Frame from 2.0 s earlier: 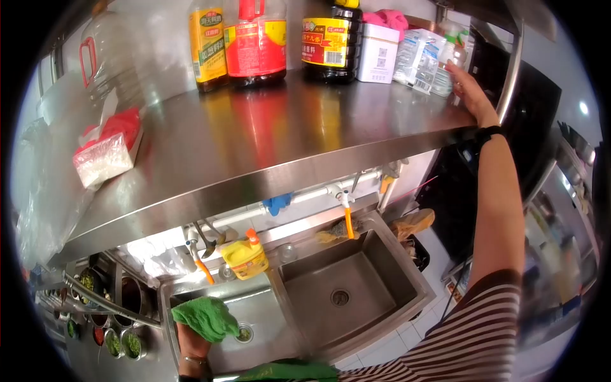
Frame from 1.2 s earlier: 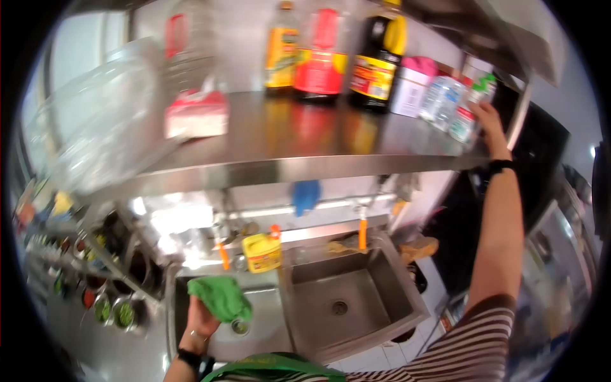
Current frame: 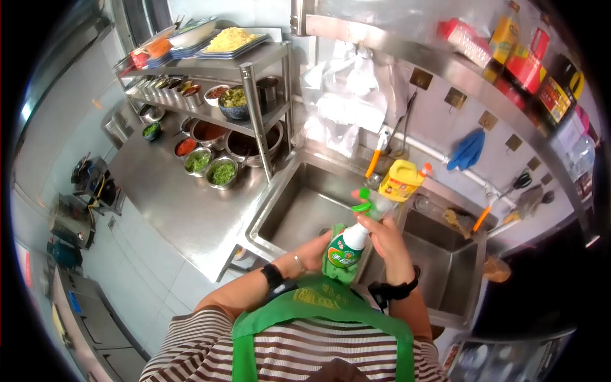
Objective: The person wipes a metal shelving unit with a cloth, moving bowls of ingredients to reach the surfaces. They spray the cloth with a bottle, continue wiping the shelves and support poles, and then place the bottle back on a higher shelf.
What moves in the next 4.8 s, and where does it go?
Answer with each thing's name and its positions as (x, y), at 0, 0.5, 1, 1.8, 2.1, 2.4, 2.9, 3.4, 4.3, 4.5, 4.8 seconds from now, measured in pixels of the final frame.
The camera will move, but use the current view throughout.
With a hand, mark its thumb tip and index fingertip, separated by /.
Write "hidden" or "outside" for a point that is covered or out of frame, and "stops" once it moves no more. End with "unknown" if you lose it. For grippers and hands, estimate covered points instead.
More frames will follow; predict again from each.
green cloth: (338, 267) (299, 215) (306, 222) (306, 225) (318, 231) (325, 237) (320, 224) (310, 220) (309, 224) (308, 222) (316, 229)
green and white spray bottle: (349, 241) (335, 251) (338, 260) (341, 263) (358, 257) (365, 258) (344, 253) (340, 257) (334, 257) (334, 262) (344, 272)
left hand: (341, 225)/(358, 239) (283, 198)/(308, 201) (292, 202)/(316, 208) (293, 201)/(316, 208) (289, 208)/(303, 215) (304, 229)/(306, 229) (306, 211)/(316, 216) (300, 217)/(308, 212) (305, 227)/(309, 216) (305, 223)/(307, 213) (311, 224)/(316, 219)
right hand: (359, 212)/(362, 198) (319, 235)/(322, 229) (323, 239)/(327, 235) (332, 240)/(337, 225) (349, 234)/(356, 221) (359, 232)/(365, 221) (333, 223)/(337, 214) (324, 230)/(330, 226) (319, 229)/(325, 223) (317, 237)/(323, 230) (330, 245)/(335, 240)

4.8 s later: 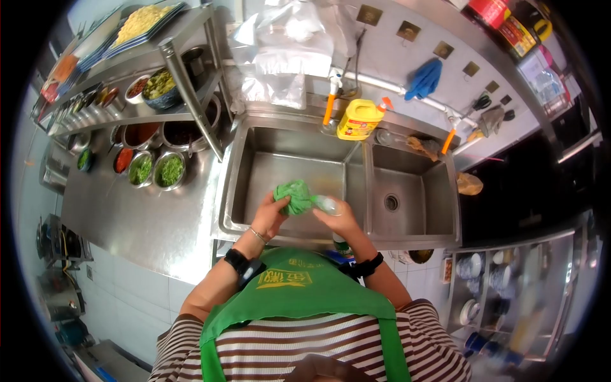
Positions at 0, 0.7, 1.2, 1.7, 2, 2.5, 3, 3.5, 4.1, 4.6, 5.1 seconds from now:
green cloth: (294, 197) (334, 212) (335, 206) (333, 198) (315, 195) (314, 188) (307, 183) (278, 186) (194, 89) (194, 108) (201, 114)
green and white spray bottle: (337, 230) (362, 245) (378, 239) (576, 116) (522, 37) (519, 35) (530, 45) (530, 45) hidden hidden hidden
left hand: (287, 194)/(290, 186) (326, 205)/(331, 202) (325, 202)/(332, 200) (321, 191)/(331, 187) (300, 190)/(310, 182) (297, 184)/(307, 175) (286, 181)/(296, 172) (267, 195)/(274, 185) (177, 243)/(181, 242) (169, 246)/(171, 244) (173, 242)/(175, 241)
right hand: (315, 209)/(317, 201) (349, 222)/(353, 216) (369, 216)/(370, 210) unknown

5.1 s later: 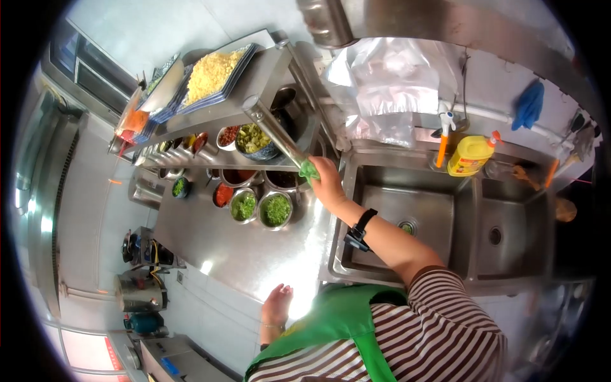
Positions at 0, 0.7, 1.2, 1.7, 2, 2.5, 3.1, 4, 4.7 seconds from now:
green cloth: (308, 169) (307, 167) (307, 167) (284, 166) (297, 179) (283, 166) (290, 170) (314, 160) (323, 124)
right hand: (314, 172)/(310, 154) (314, 167)/(309, 147) (312, 165)/(305, 148) (294, 167)/(284, 158) (305, 175)/(293, 168) (294, 163)/(279, 155) (300, 167)/(286, 159) (319, 160)/(311, 147) (325, 123)/(322, 112)

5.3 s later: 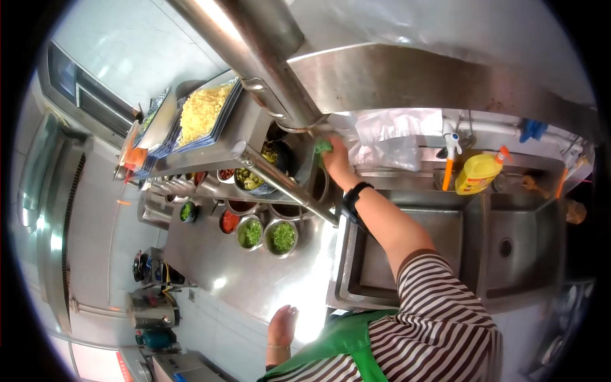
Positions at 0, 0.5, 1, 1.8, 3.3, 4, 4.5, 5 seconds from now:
green cloth: (322, 148) (312, 137) (300, 123) (293, 125) (309, 143) (298, 135) (323, 186) (324, 227)
left hand: (283, 307)/(286, 306) (282, 305)/(285, 304) (280, 313)/(283, 312) (284, 313)/(286, 313) (276, 320)/(279, 319) (275, 325)/(278, 324) (276, 333)/(278, 332) (274, 332)/(276, 330)
right hand: (325, 148)/(324, 138) (309, 122)/(301, 105) (311, 124)/(297, 114) (305, 124)/(291, 115) (310, 137)/(304, 133) (304, 131)/(297, 125) (316, 179)/(307, 169) (323, 224)/(320, 217)

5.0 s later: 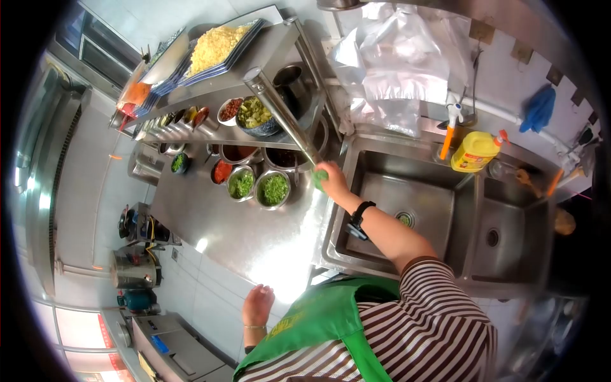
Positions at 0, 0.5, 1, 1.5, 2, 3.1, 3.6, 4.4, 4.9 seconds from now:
green cloth: (320, 178) (305, 163) (303, 163) (312, 175) (314, 208) (299, 161) (300, 157) (302, 162) (286, 149)
left hand: (257, 285)/(259, 284) (253, 297)/(256, 296) (256, 291)/(259, 291) (257, 270)/(261, 268) (315, 215)/(318, 204) (302, 165)/(298, 160) (307, 160)/(302, 158) (311, 165)/(305, 160) (303, 157)/(293, 152)
right hand: (319, 175)/(316, 167) (308, 165)/(307, 153) (308, 159)/(313, 149) (311, 169)/(321, 161) (317, 209)/(316, 201) (367, 217)/(365, 213) (366, 221)/(365, 218) (368, 216)/(366, 214) (378, 218)/(378, 216)

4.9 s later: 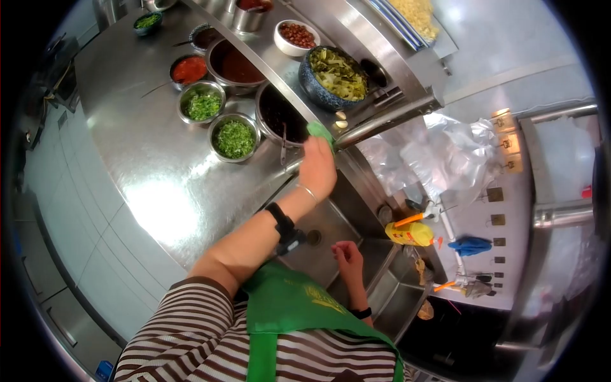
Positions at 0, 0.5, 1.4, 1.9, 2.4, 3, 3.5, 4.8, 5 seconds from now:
green cloth: (320, 133) (295, 105) (286, 94) (288, 98) (295, 102) (270, 96) (285, 124) (288, 97) (300, 107)
left hand: (329, 156)/(326, 143) (306, 131)/(305, 117) (299, 121)/(296, 105) (296, 120)/(294, 103) (301, 127)/(301, 111) (267, 98)/(273, 79) (285, 126)/(294, 117) (296, 100)/(291, 95) (305, 112)/(302, 106)
right hand: (338, 246)/(337, 243) (338, 252)/(338, 249) (334, 250)/(334, 248) (335, 251)/(334, 249) (333, 249)/(332, 246) (334, 246)/(332, 244) (455, 149)/(454, 146) (432, 56)/(423, 54) (430, 55)/(423, 54)

